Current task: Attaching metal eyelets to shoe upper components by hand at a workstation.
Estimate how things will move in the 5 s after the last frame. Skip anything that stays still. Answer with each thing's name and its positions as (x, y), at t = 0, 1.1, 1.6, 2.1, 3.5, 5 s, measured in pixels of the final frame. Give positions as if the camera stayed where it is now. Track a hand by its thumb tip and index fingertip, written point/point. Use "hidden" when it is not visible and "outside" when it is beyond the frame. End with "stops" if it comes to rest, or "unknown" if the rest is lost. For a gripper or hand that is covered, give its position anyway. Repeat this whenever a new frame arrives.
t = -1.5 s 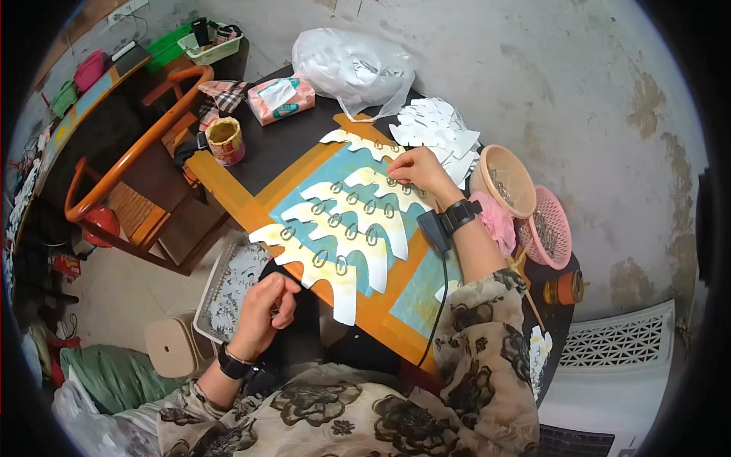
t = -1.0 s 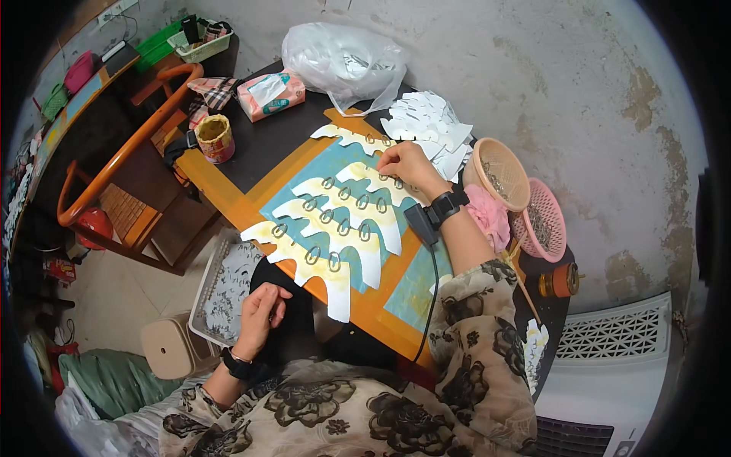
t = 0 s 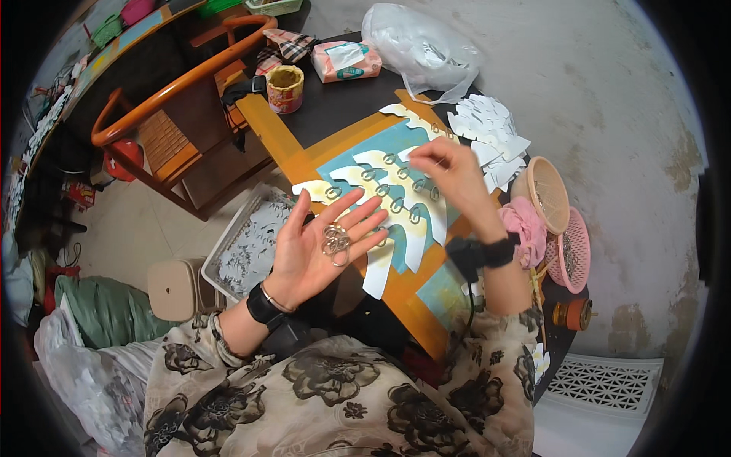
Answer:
handful of metal eyelet rings: (336, 242) (319, 259) (302, 263) (304, 262) (330, 233) hidden
oval metal eyelet ring: hidden hidden hidden hidden (336, 249) (420, 121)
left hand: (302, 188)/(363, 192) (318, 223)/(340, 240) (306, 237)/(321, 254) (307, 236)/(323, 253) (300, 182)/(355, 183) (325, 260)/(334, 277)
right hand: (415, 163)/(414, 158) (421, 153)/(417, 149) (428, 152)/(428, 150) (427, 151)/(427, 149) (349, 235)/(348, 225) (420, 120)/(419, 117)

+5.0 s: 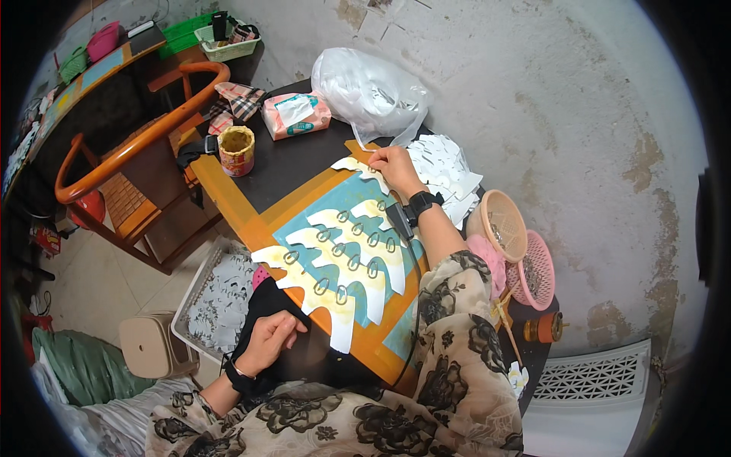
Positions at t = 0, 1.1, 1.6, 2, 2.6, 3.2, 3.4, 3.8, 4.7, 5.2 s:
handful of metal eyelet rings: hidden (296, 291) hidden hidden hidden hidden hidden hidden (291, 311) (316, 323)
oval metal eyelet ring: hidden (299, 298) (368, 160) (360, 165) (357, 165) (359, 166) (358, 168) (353, 172) hidden hidden
left hand: (292, 318)/(302, 333) (260, 250)/(313, 246) (275, 313)/(289, 328) (299, 330)/(302, 335) (298, 331)/(301, 336) (299, 330)/(301, 335) (298, 331)/(301, 335) (297, 330)/(299, 334) (258, 266)/(315, 261) (276, 269)/(341, 277)
right hand: (372, 167)/(371, 165) (309, 289)/(307, 284) (370, 156)/(368, 156) (360, 157)/(360, 159) (359, 160)/(359, 159) (357, 166)/(365, 163) (357, 168)/(363, 163) (353, 172)/(362, 166) (540, 238)/(545, 230) (320, 320)/(317, 308)

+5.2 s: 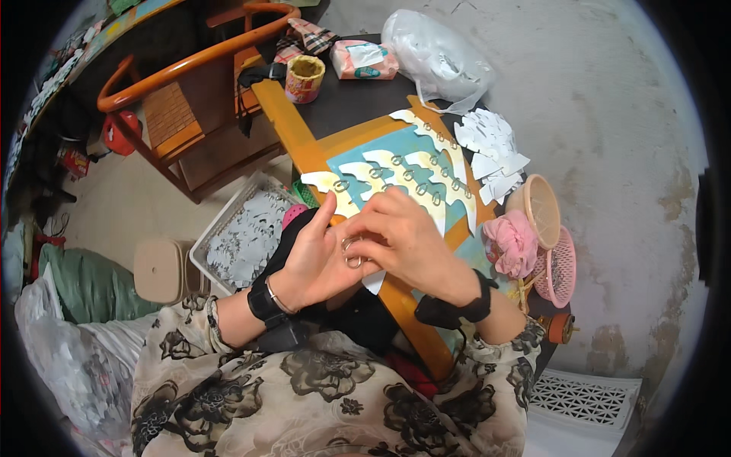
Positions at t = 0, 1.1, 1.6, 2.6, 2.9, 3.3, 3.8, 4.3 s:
handful of metal eyelet rings: (351, 252) hidden hidden hidden hidden hidden (396, 299) (426, 324)
oval metal eyelet ring: (347, 244) (410, 120) stops
left hand: (321, 192)/(386, 210) (338, 285)/(335, 286) (337, 286)/(332, 286) (337, 285)/(333, 285) (336, 284)/(333, 284) (342, 285)/(338, 285) (400, 245)/(425, 279) (436, 272)/(459, 298)
right hand: (355, 250)/(355, 236) (410, 121)/(411, 118) (409, 121)/(408, 117) (412, 128)/(409, 120) (412, 127)/(408, 120) (417, 104)/(417, 104) (504, 295)/(507, 278) (419, 334)/(432, 319)

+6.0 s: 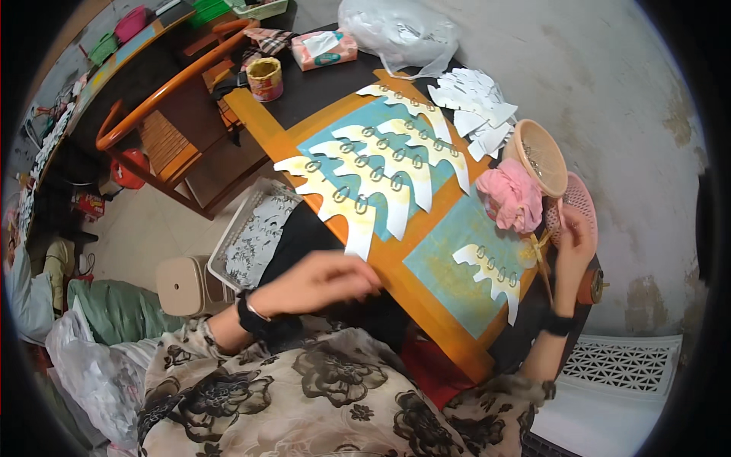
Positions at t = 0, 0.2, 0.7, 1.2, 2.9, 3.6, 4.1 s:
left hand: (368, 288)/(380, 286) (282, 178)/(279, 172) (288, 208)/(284, 196) (317, 233)/(311, 204) (282, 218)/(274, 193) stops
right hand: (568, 235)/(565, 220) (399, 280)/(400, 255) (507, 224)/(506, 217) (584, 185)/(580, 180) (572, 237)/(573, 229) (580, 230)/(580, 228) (581, 204)/(580, 200)

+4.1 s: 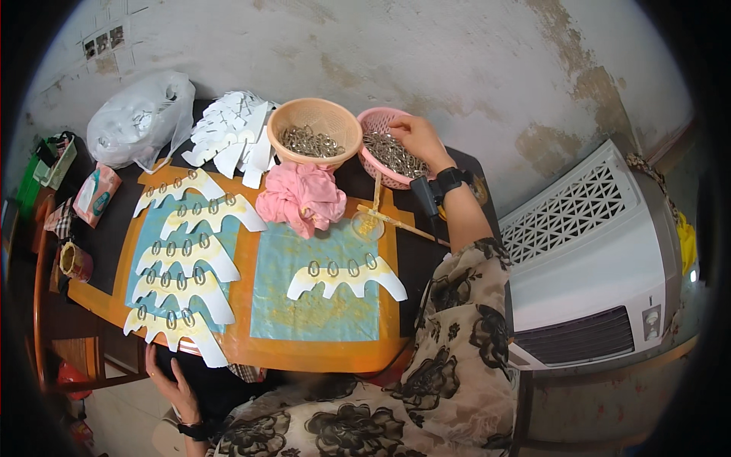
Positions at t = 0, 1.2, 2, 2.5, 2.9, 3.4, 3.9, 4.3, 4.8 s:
oval metal eyelet ring: hidden hidden hidden hidden hidden (310, 116) (163, 278) (168, 304) (170, 307)
left hand: (168, 361)/(149, 347) (181, 360)/(161, 346) (181, 361)/(160, 346) (180, 361)/(159, 347) (182, 360)/(161, 346) (180, 362)/(159, 349) (184, 353)/(161, 342) (187, 344)/(165, 331) (182, 342)/(165, 327)
right hand: (389, 131)/(387, 127) (336, 147)/(337, 144) (323, 109)/(316, 111) (342, 122)/(337, 118) (327, 140)/(326, 133) (314, 116)/(309, 114) (162, 270)/(160, 268) (164, 300)/(165, 299) (165, 301)/(166, 296)

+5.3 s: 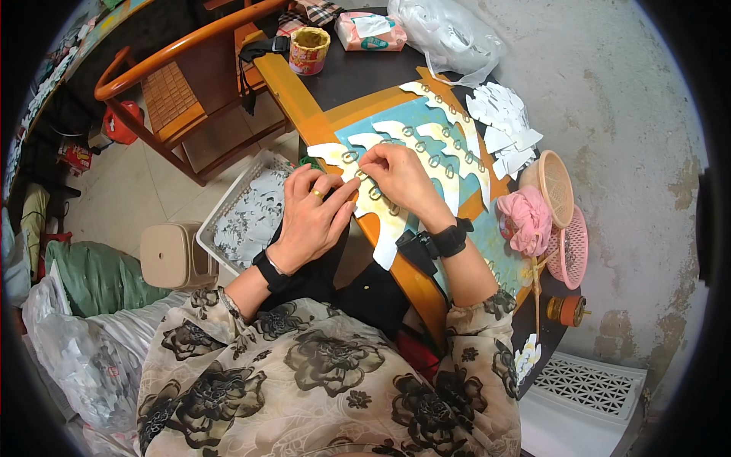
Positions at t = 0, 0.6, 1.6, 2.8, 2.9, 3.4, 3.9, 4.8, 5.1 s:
white scalloped shoe upper piece: (368, 195) (368, 195) (368, 195) (361, 199) (351, 208) (395, 247) (440, 287) (442, 280) (442, 280)
oval metal eyelet ring: (361, 175) (361, 174) (358, 170) (358, 180) (344, 191) (387, 230) (441, 272) stops
left hand: (347, 204)/(357, 183) (352, 201)/(359, 182) (319, 156)/(312, 141) (320, 156)/(328, 140) (314, 161)/(323, 146) (349, 199)/(354, 185) (400, 246)/(407, 240) (352, 301)/(356, 289) (358, 286)/(361, 281)
right hand: (363, 167)/(365, 164) (366, 164)/(367, 164) (363, 175)/(364, 171) (387, 260)/(395, 258) (384, 267)/(392, 265) (417, 300)/(429, 302) (434, 342)/(448, 342) (466, 337)/(469, 337) (471, 330)/(472, 329)

